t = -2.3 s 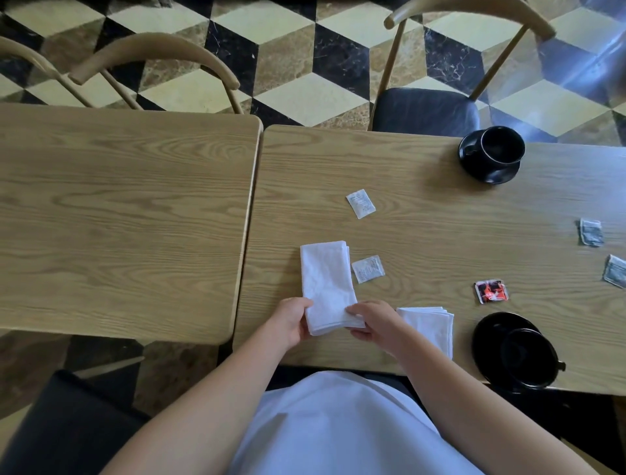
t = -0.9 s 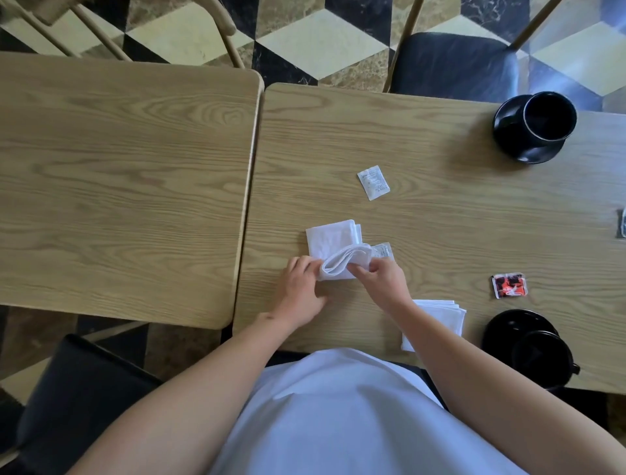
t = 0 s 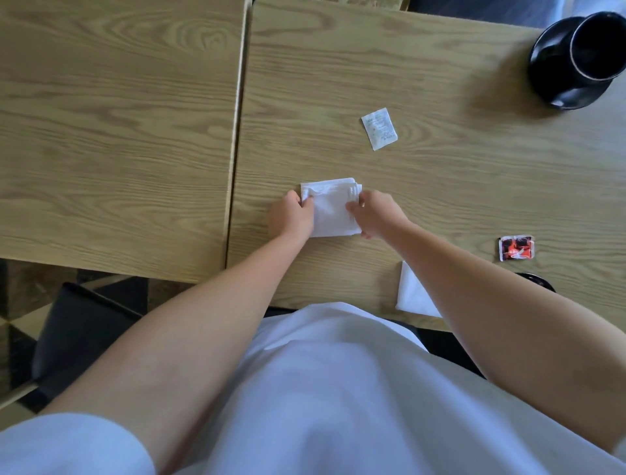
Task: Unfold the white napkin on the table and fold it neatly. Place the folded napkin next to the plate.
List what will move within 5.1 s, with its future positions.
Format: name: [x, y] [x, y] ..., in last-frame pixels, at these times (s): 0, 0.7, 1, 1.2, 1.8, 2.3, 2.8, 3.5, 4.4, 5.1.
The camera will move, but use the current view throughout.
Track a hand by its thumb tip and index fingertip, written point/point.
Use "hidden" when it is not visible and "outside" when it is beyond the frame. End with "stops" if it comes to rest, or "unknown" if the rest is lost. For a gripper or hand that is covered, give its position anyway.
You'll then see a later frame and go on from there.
white cloth napkin: [332, 207] [331, 206] [332, 208] [331, 209] [498, 181] outside outside outside stops
white tea bag: [380, 212] [380, 212] [380, 212] [380, 212] hidden hidden hidden hidden [397, 191] hidden
white tea bag: [379, 128] [379, 128] [379, 128] [379, 128] [379, 128] [379, 128] [379, 128] [379, 128] [379, 128] [389, 142]
red and black tea bag: [515, 248] [515, 248] [515, 248] [515, 248] [515, 248] [515, 248] [515, 248] [515, 248] [508, 248] [500, 235]
left hand: [307, 197]/[300, 211] [309, 265]/[321, 225] [309, 217]/[298, 224] [326, 221]/[315, 226] [481, 185]/[478, 179] [623, 133]/outside outside [408, 212]/[408, 216] [390, 189]/[387, 194] [390, 130]/[394, 134]
right hand: [354, 204]/[358, 216] [350, 261]/[336, 224] [365, 206]/[375, 200] [351, 214]/[361, 226] [509, 198]/[508, 196] outside outside [461, 229]/[456, 223] [519, 260]/[525, 243] [501, 240]/[510, 236]

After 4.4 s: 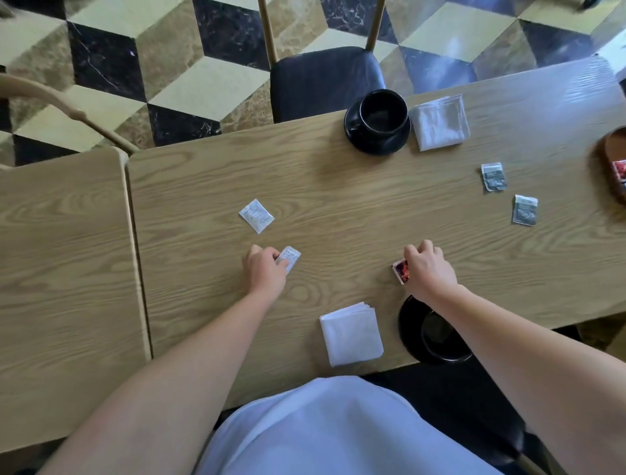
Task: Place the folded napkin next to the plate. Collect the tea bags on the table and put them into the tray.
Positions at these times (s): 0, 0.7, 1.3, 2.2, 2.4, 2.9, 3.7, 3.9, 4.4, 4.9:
white tea bag: [289, 259] hidden hidden [349, 267] [346, 277] [343, 295] hidden hidden hidden hidden
white tea bag: [256, 215] [269, 222] [262, 225] [345, 236] [349, 241] [345, 274] hidden hidden hidden hidden
red and black tea bag: [403, 270] [394, 260] [377, 258] [361, 242] [368, 244] [362, 276] [425, 244] [443, 232] [457, 223] [434, 220]
gray-green tea bag: [525, 210] [525, 210] [525, 210] [525, 210] [525, 210] [525, 210] [525, 210] [517, 211] [510, 184] [471, 192]
left hand: [282, 259]/[281, 264] [262, 214]/[270, 215] [253, 218]/[254, 215] [351, 260]/[359, 242] [343, 280]/[352, 256] [344, 261]/[353, 270] [431, 236]/[433, 235] [451, 226]/[450, 223] [465, 216]/[467, 214] [439, 213]/[440, 212]
right hand: [414, 277]/[413, 261] [396, 265]/[402, 259] [376, 267]/[380, 270] [355, 243]/[353, 234] [360, 245]/[354, 238] [353, 273]/[356, 272] [499, 236]/[500, 238] [523, 216]/[532, 217] [527, 179]/[536, 184] [491, 185]/[495, 186]

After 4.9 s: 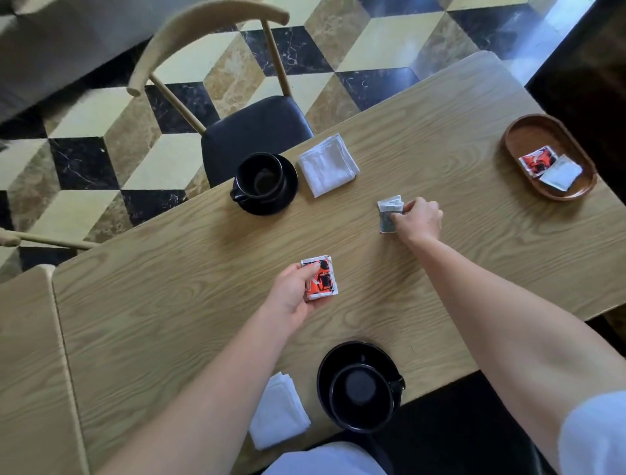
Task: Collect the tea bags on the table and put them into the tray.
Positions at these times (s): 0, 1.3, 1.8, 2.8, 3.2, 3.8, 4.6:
gray-green tea bag: [390, 218] outside hidden hidden hidden outside outside
left hand: [320, 270]/[322, 268] outside unknown
right hand: [396, 214]/[404, 212] outside unknown

